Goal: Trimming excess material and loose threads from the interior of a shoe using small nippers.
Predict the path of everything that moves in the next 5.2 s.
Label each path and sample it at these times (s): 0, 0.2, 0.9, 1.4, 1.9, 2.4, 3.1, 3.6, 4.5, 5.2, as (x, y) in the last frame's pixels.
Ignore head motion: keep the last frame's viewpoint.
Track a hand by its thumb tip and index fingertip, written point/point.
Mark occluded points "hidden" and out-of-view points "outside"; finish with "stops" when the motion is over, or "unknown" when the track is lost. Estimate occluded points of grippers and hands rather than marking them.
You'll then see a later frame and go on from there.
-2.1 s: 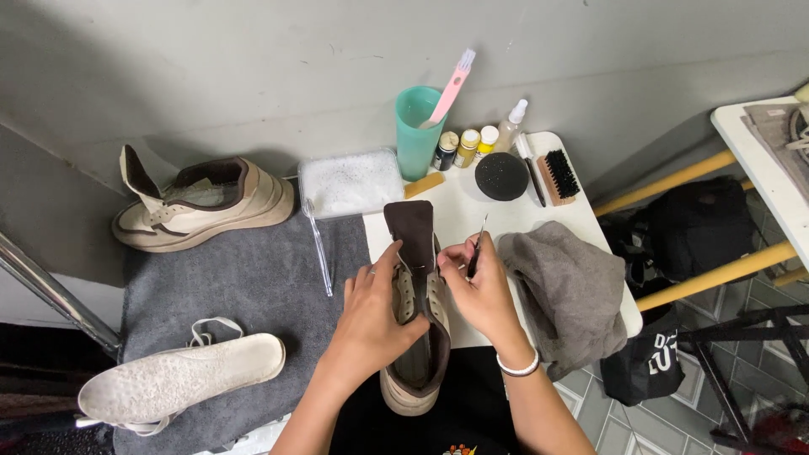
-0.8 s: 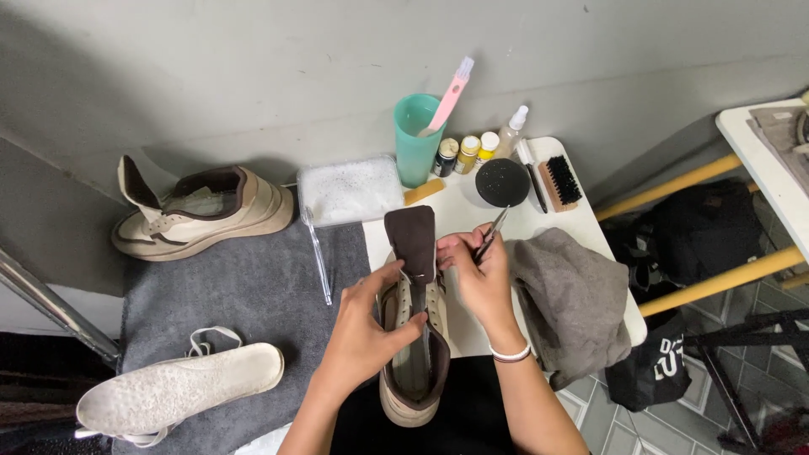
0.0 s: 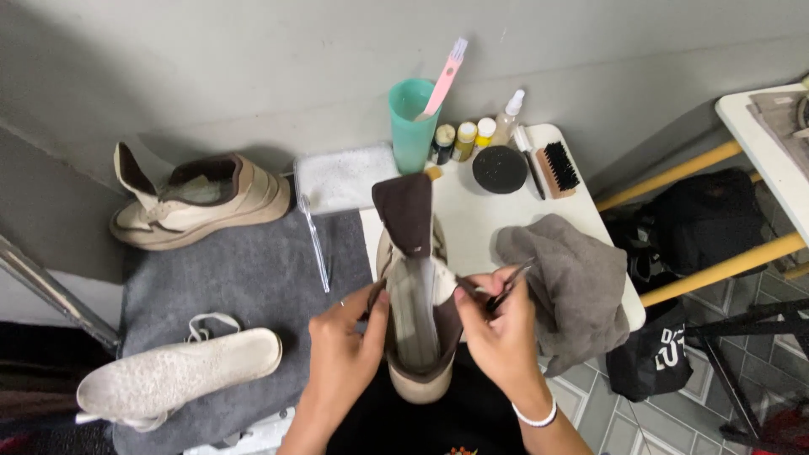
beige and brown sneaker: (415, 297) (415, 293) (401, 268) (418, 285) (420, 300) (418, 296) stops
small black thread nippers: (509, 286) (535, 292) (530, 256) (499, 250) (449, 231) (444, 225) (457, 236) (428, 247) (426, 255) (416, 253)
left hand: (381, 300)/(387, 286) (370, 288)/(377, 289) (379, 281)/(376, 268) (360, 304)/(314, 255) (399, 282)/(398, 254) (400, 258)/(404, 251) stops
right hand: (460, 293)/(490, 296) (470, 292)/(511, 301) (469, 267)/(504, 275) (462, 250)/(489, 257) (433, 249)/(450, 246) (432, 245)/(444, 241) (461, 252)/(452, 238) (441, 258)/(425, 237) (454, 266)/(444, 264) (443, 263)/(436, 264)

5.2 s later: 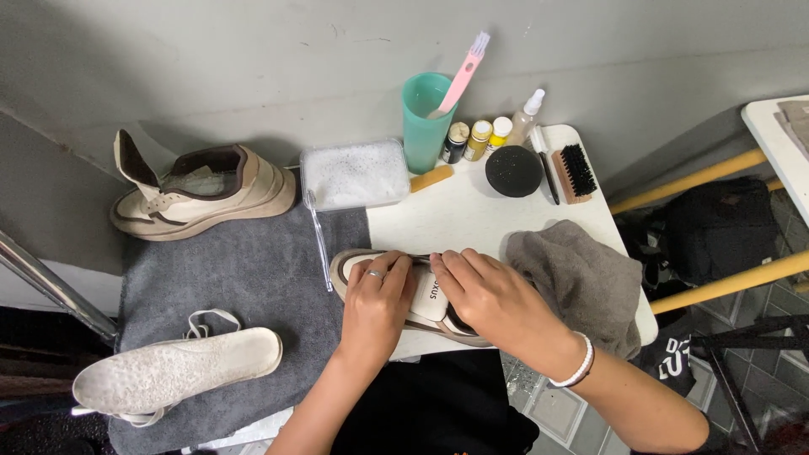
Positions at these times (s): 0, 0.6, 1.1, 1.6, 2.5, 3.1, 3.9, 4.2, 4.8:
small black thread nippers: (426, 259) (469, 253) (486, 249) (445, 302) (441, 295) (457, 338) (508, 257) (500, 254) (477, 233)
left hand: (404, 267)/(409, 257) (372, 287)/(380, 277) (316, 418)/(298, 364) (416, 355)/(409, 346) (469, 345)/(456, 325) (454, 346)/(447, 335) (459, 341)/(409, 309) (450, 337)/(411, 299) (433, 330)/(411, 302)
right hand: (454, 271)/(446, 271) (479, 269)/(470, 248) (474, 274)/(480, 242) (442, 312)/(440, 282) (452, 298)/(436, 278) (440, 301)/(452, 268) (487, 267)/(508, 272) (465, 288)/(485, 264) (448, 251)/(476, 249)

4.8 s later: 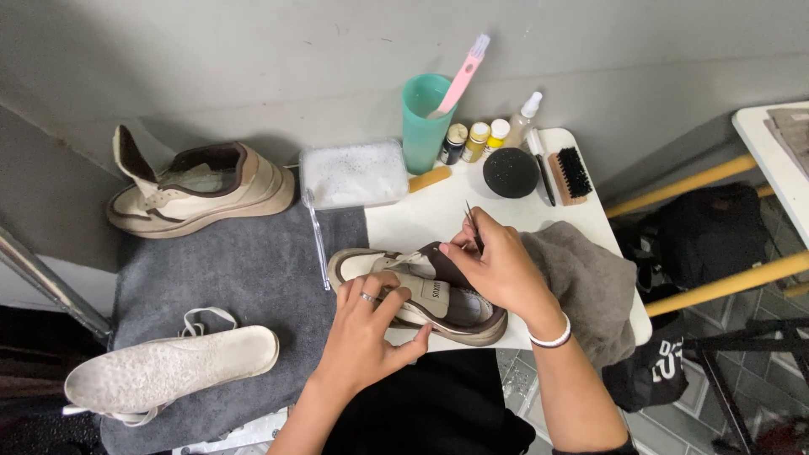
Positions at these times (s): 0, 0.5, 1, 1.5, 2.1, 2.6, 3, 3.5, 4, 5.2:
beige and brown sneaker: (421, 293) (421, 292) (421, 293) (421, 294) (439, 296) (444, 279) (424, 268) (408, 264) (396, 270) (419, 305)
small black thread nippers: (474, 229) (473, 228) (494, 240) (528, 298) (588, 291) (586, 265) (562, 279) (539, 313) (539, 353) (482, 341)
left hand: (430, 324)/(408, 296) (437, 327)/(405, 295) (448, 325)/(432, 286) (439, 307)/(446, 276) (483, 358)/(479, 347) (478, 371)/(480, 360) (462, 350)/(422, 316) (444, 316)/(401, 269) (352, 296)/(355, 302) (374, 318)/(385, 288)
right hand: (445, 246)/(473, 244) (446, 246)/(472, 243) (459, 254)/(491, 256) (488, 310)/(517, 310) (538, 299)/(564, 302) (536, 281)/(546, 270) (510, 287)/(526, 282) (481, 305)/(505, 322) (506, 320)/(516, 336) (448, 296)/(452, 292)

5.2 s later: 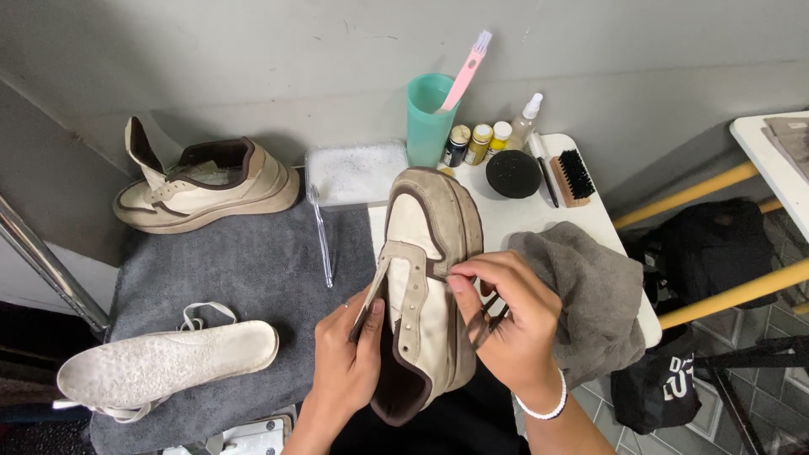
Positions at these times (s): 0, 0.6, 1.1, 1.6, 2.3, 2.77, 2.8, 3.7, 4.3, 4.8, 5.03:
beige and brown sneaker: (423, 291) (422, 289) (411, 284) (410, 282) (435, 268) (427, 267) (427, 267) (431, 265) stops
small black thread nippers: (488, 320) (496, 316) (516, 313) (505, 319) (520, 295) (508, 285) (508, 285) (527, 296) (513, 266) stops
left hand: (377, 305)/(389, 278) (376, 304)/(384, 275) (366, 317)/(367, 271) (366, 319)/(366, 270) (405, 322)/(370, 275) (413, 326)/(404, 282) (413, 326)/(403, 283) (396, 296)/(391, 266) (383, 332)/(407, 325) (430, 347)/(418, 314) (422, 349)/(420, 314)
right hand: (453, 275)/(457, 271) (473, 274)/(467, 268) (478, 281)/(481, 294) (458, 309)/(469, 290) (477, 281)/(468, 267) (459, 283)/(452, 264) (459, 283)/(451, 265) (486, 278)/(484, 303) (478, 257)/(494, 290) (471, 258)/(487, 289) (472, 259)/(486, 290)

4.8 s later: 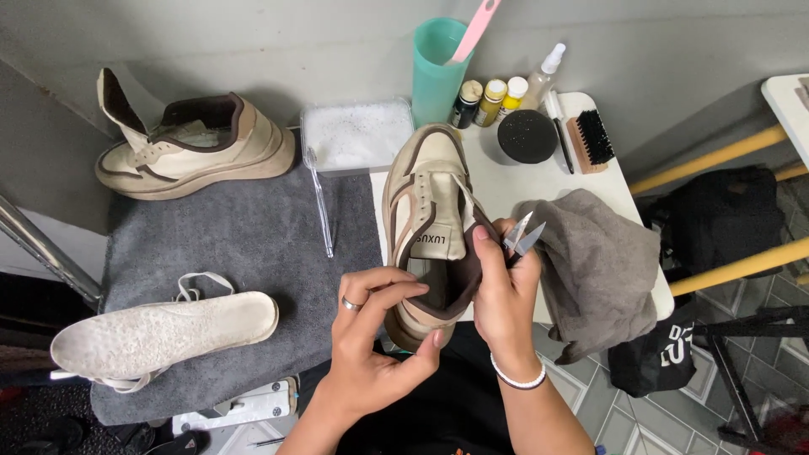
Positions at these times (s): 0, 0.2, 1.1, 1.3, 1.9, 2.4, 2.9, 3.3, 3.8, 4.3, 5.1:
beige and brown sneaker: (432, 235) (436, 232) (441, 219) (436, 213) (437, 236) (446, 255) (433, 258) (425, 253) (424, 254) (422, 251) (436, 259)
small black thread nippers: (521, 239) (524, 241) (532, 244) (526, 261) (439, 312) (586, 212) (575, 205) (602, 319) (589, 406) (571, 401) (510, 250)
left hand: (436, 325)/(423, 290) (427, 327)/(425, 290) (434, 343)/(408, 295) (408, 279)/(375, 234) (377, 251)/(384, 243) (376, 256)/(390, 260) (386, 261)/(389, 276) (384, 249)/(375, 288) (383, 248)/(377, 283) (383, 247)/(382, 272) (399, 256)/(391, 247)
right hand: (482, 229)/(498, 263) (483, 231)/(496, 263) (484, 230)/(493, 258) (479, 240)/(482, 260) (427, 296)/(422, 248) (544, 175)/(539, 208) (521, 173)/(563, 165) (563, 312)/(569, 334) (621, 353)/(608, 414) (617, 408)/(591, 425) (483, 226)/(512, 269)

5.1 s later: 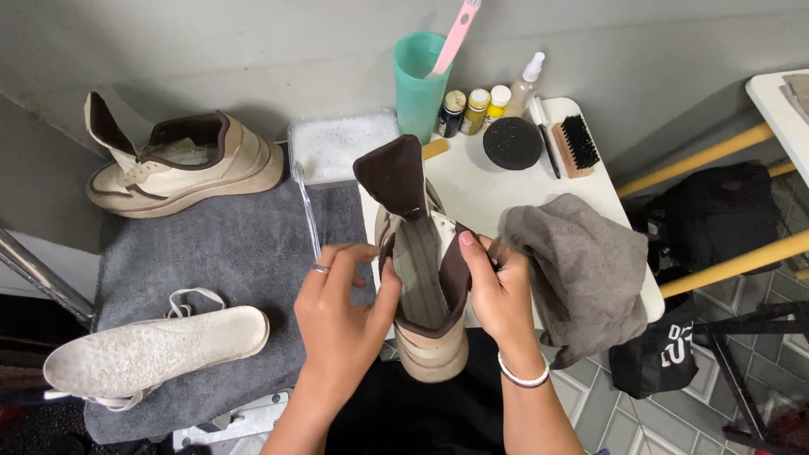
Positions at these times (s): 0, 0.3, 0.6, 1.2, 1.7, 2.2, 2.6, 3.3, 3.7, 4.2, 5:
small black thread nippers: (494, 257) (475, 254) (474, 255) (473, 259) (480, 257) (477, 261) stops
left hand: (384, 267)/(375, 259) (403, 298)/(429, 274) (374, 275)/(386, 272) (420, 275)/(408, 270) (415, 298)/(409, 295) (399, 291)/(405, 284) (408, 291)/(409, 292) (398, 263)/(407, 267) (397, 253)/(411, 252) (403, 261)/(405, 268) (411, 257)/(414, 282)
right hand: (467, 234)/(497, 276) (451, 239)/(477, 277) (452, 239)/(462, 284) (456, 239)/(469, 285) (463, 240)/(476, 280) (457, 244)/(479, 279) (459, 243)/(472, 283) stops

